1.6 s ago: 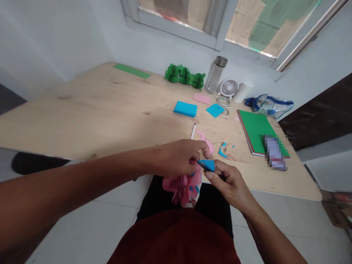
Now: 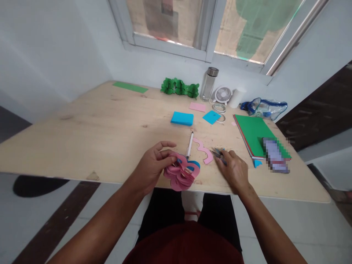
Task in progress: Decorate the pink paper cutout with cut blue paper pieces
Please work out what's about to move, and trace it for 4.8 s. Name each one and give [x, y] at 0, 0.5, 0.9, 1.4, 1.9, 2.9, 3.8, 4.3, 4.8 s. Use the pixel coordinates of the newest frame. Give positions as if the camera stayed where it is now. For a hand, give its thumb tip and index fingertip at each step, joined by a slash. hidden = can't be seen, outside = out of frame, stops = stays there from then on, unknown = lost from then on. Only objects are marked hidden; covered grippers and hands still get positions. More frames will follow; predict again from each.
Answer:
pink paper cutout with blue paper backing: [181, 172] [182, 171] [182, 172] [184, 174] [185, 174] [182, 175] [182, 177] [178, 177] [174, 178]
left hand: [180, 158]/[175, 147] [180, 157]/[175, 147] [183, 158]/[179, 149] [185, 160]/[181, 150] [184, 161]/[181, 153] [181, 163]/[186, 160] [184, 166]/[181, 173] [178, 165]/[175, 172] [174, 166]/[174, 171]
right hand: [218, 158]/[220, 153] [213, 160]/[209, 154] [194, 166]/[190, 166] [195, 168]/[194, 170] [196, 167]/[194, 170] [192, 170]/[190, 172] [191, 170]/[188, 172] [184, 166]/[185, 167] [178, 167]/[179, 171]

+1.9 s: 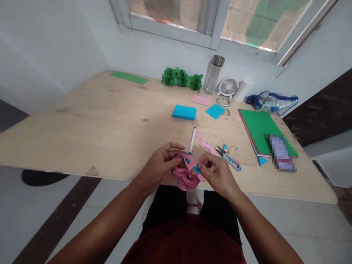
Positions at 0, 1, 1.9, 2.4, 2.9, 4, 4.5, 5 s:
pink paper cutout with blue paper backing: [188, 172] [185, 174] [184, 176] [181, 175] [176, 177] [179, 177] [182, 178] [183, 178]
left hand: [187, 160]/[184, 150] [184, 161]/[190, 158] [187, 165]/[184, 171] [181, 163]/[178, 170] [177, 165]/[176, 170] [178, 165]/[176, 172] [180, 166]/[182, 172] [181, 165]/[188, 170]
right hand: [199, 165]/[198, 168] [195, 168]/[193, 171] [194, 168]/[191, 170] [187, 164]/[187, 165] [181, 165]/[182, 169] [192, 168]/[194, 175] [194, 169]/[195, 177] [194, 170]/[197, 177]

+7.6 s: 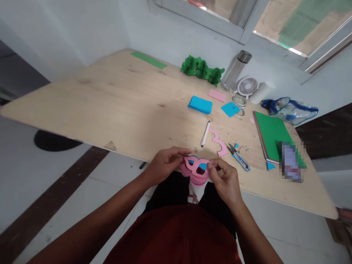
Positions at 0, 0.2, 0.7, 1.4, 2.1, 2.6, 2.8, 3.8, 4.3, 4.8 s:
pink paper cutout with blue paper backing: [195, 169] [195, 169] [194, 170] [198, 174] [201, 175] [203, 166] stops
left hand: [187, 159]/[191, 155] [186, 159]/[190, 154] [187, 158]/[190, 157] [199, 163]/[197, 169] [203, 164]/[202, 169] [203, 155]/[203, 158] stops
right hand: [209, 165]/[206, 169] [209, 166]/[206, 170] [209, 166]/[206, 170] [208, 166]/[205, 170] [214, 179]/[210, 168] [215, 170]/[211, 157] [214, 170]/[210, 159] [215, 171]/[211, 158] [215, 171]/[210, 158] [211, 161]/[209, 159]

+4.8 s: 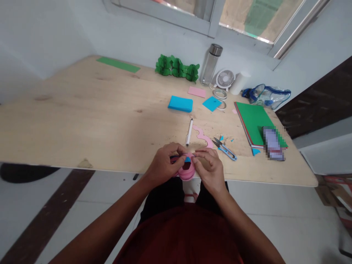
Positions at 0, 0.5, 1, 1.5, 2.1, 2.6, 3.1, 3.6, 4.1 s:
pink paper cutout with blue paper backing: [185, 166] [184, 166] [182, 165] [182, 166] [181, 165] [181, 165] [181, 165] [179, 163] [178, 163]
left hand: [184, 157]/[186, 159] [185, 157]/[187, 159] [179, 157]/[183, 157] [180, 157]/[184, 159] [180, 157]/[184, 158] [181, 157]/[184, 160] [180, 157]/[178, 163] [177, 156]/[176, 161] [177, 156]/[170, 161]
right hand: [195, 159]/[192, 157] [194, 158]/[191, 161] [195, 158]/[192, 161] [194, 158]/[192, 162] [193, 155]/[190, 161] [193, 155]/[190, 161] [192, 154]/[190, 160] [196, 137]/[193, 138] [188, 127]/[188, 130]

